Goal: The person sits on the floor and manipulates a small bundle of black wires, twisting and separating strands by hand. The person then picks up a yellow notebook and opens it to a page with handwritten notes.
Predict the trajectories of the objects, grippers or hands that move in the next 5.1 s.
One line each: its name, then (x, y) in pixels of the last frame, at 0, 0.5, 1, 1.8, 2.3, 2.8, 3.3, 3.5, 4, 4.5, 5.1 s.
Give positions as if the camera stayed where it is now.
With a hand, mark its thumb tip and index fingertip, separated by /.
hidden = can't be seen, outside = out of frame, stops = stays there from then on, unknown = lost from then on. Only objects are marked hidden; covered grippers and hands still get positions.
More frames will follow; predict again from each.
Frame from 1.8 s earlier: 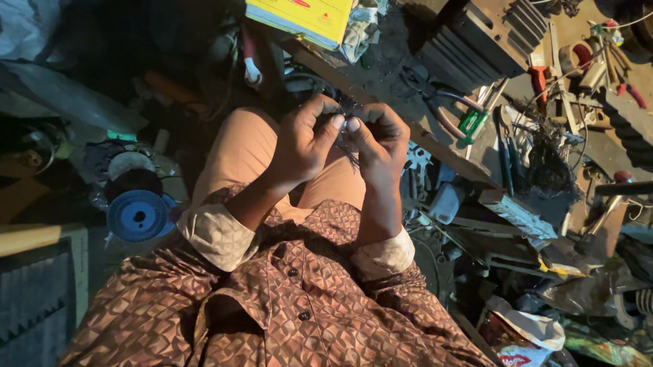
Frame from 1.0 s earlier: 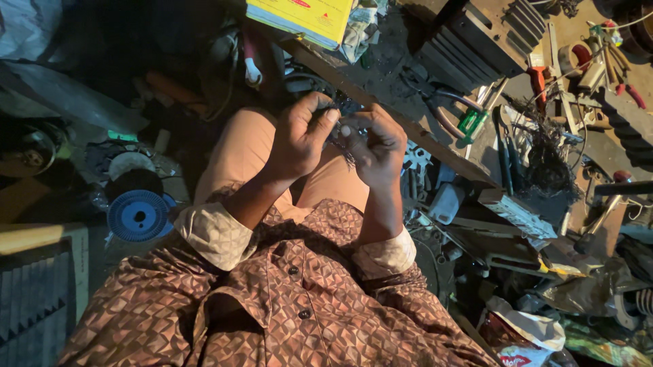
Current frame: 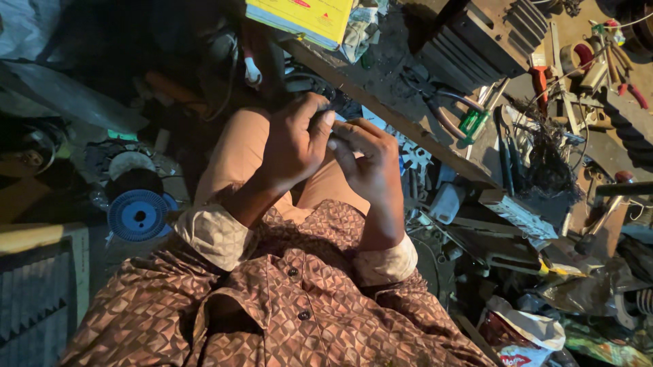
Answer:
small bundle of black wires: (334, 124) (322, 115) (323, 127) (317, 136) (329, 138) (331, 139) (330, 136) (331, 137) (330, 138) (331, 134) (335, 135)
left hand: (330, 111)/(327, 107) (323, 106)/(327, 113) (322, 116)/(326, 120) (314, 116)/(313, 119) (322, 124)/(325, 124) (325, 122)/(328, 126) (322, 123)/(325, 124) (322, 124)/(325, 125) (325, 125)/(328, 127) (325, 128)/(328, 128) (329, 133)/(330, 133)
right hand: (334, 142)/(333, 127) (322, 145)/(322, 134) (333, 149)/(333, 138) (345, 125)/(349, 130) (350, 132)/(348, 127) (350, 133)/(350, 130) (352, 133)/(350, 124) (350, 126)/(350, 119) (345, 134)/(348, 129) (350, 131)/(355, 121) (351, 130)/(355, 118)

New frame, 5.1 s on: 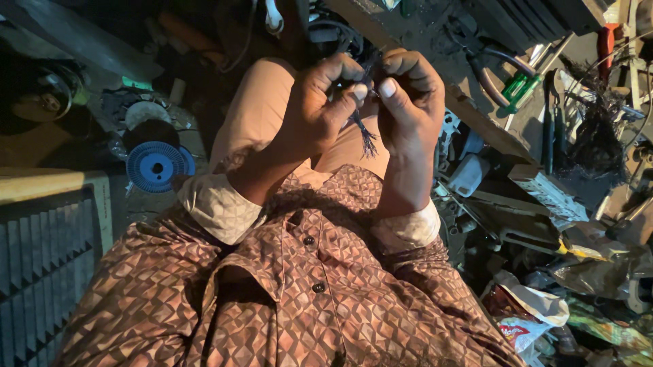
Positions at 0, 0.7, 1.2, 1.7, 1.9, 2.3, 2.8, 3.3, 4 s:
left hand: (360, 89)/(361, 88) (350, 80)/(353, 82) (353, 82)/(355, 84) stops
right hand: (387, 87)/(391, 72) (399, 80)/(398, 76) (383, 85)/(382, 84) (403, 91)/(398, 79) (391, 91)/(392, 77) (374, 104)/(376, 95) (371, 107)/(374, 92) (379, 107)/(376, 92) (398, 93)/(399, 84)

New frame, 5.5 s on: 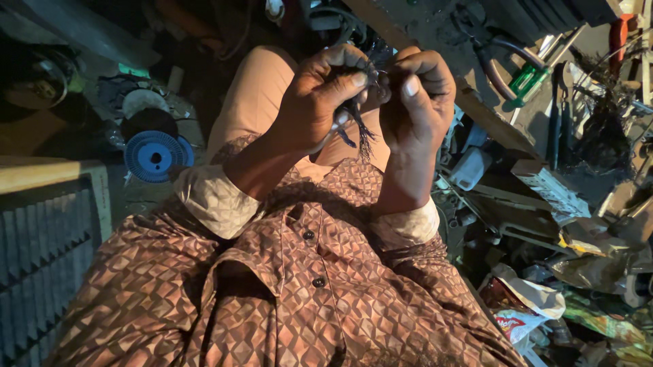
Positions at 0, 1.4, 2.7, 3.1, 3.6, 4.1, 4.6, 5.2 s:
small bundle of black wires: (367, 92) (373, 90) (369, 92) (367, 94) (368, 91) (370, 96) (376, 97) (381, 95)
left hand: (360, 79)/(363, 78) (366, 78)/(369, 74) (360, 74)/(366, 69) (354, 79)/(360, 69) (356, 79)/(365, 74) (364, 83)/(366, 84) (368, 90)/(370, 88) (372, 95)/(371, 92)
right hand: (410, 84)/(404, 74) (398, 71)/(403, 66) (394, 84)/(409, 76) (392, 86)/(398, 77) (401, 97)/(413, 65) (414, 100)/(417, 84) (400, 91)/(404, 86) (396, 90)/(404, 76)

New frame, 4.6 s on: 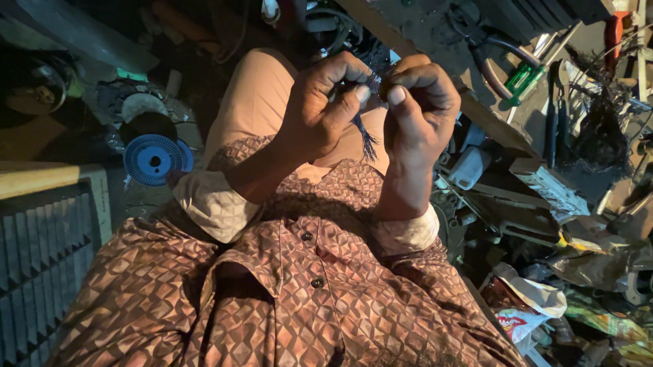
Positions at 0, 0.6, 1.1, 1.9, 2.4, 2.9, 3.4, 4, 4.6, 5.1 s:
small bundle of black wires: (371, 98) (376, 96) (377, 97) (380, 101) (375, 101) (381, 101) (375, 101) (370, 101) (367, 104) (363, 109)
right hand: (395, 92)/(399, 87) (391, 91)/(399, 77) (400, 93)/(403, 87) (409, 97)/(419, 79) (391, 115)/(398, 104) (397, 91)/(406, 83) (395, 105)/(400, 102) (378, 99)/(385, 90) (370, 105)/(378, 99) (368, 114)/(375, 107)

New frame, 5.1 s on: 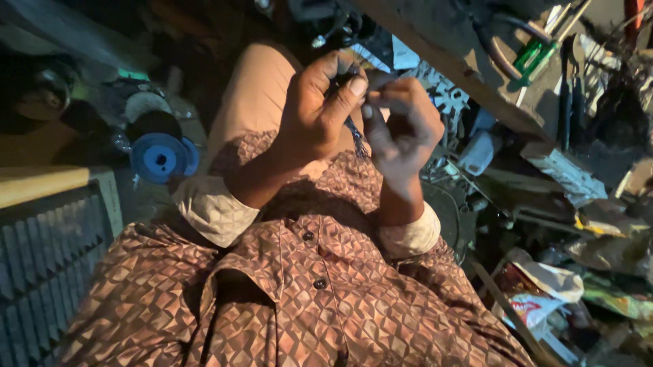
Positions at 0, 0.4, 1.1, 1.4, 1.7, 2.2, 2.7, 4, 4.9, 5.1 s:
small bundle of black wires: (360, 102) (361, 101) (374, 102) (374, 108) (374, 102) (377, 103) (376, 101) (375, 97) (373, 99) (368, 96)
left hand: (362, 82)/(361, 89) (363, 86)/(360, 95) (370, 98)/(366, 93) (372, 100)/(367, 97) (367, 90)/(365, 87) (370, 93)/(368, 90) (368, 94)/(366, 93) (369, 87)/(370, 87) (368, 83)/(371, 89) (363, 84)/(364, 88)
right hand: (367, 107)/(373, 99) (375, 110)/(391, 82) (387, 104)/(393, 86) (385, 100)/(390, 92) (390, 98)/(392, 92) (397, 92)/(402, 86) (399, 105)/(405, 95) (386, 101)/(397, 94) (381, 98)/(388, 92) (372, 111)/(380, 105)

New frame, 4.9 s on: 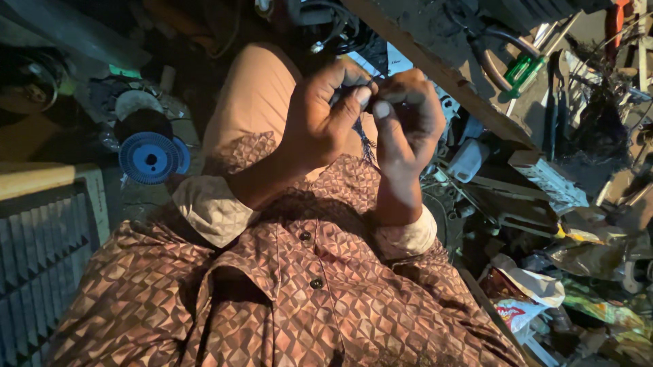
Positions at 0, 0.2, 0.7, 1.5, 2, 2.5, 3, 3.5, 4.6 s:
left hand: (367, 88)/(369, 94) (362, 89)/(362, 93) (371, 107)/(370, 107) (359, 95)/(358, 91) (363, 97)/(361, 96) stops
right hand: (379, 103)/(385, 98) (369, 115)/(378, 110) (395, 94)/(400, 87) (385, 95)/(387, 96) (390, 96)/(394, 89) (387, 101)/(389, 100) (409, 93)/(399, 89) (397, 95)/(395, 94) (390, 104)/(395, 99)

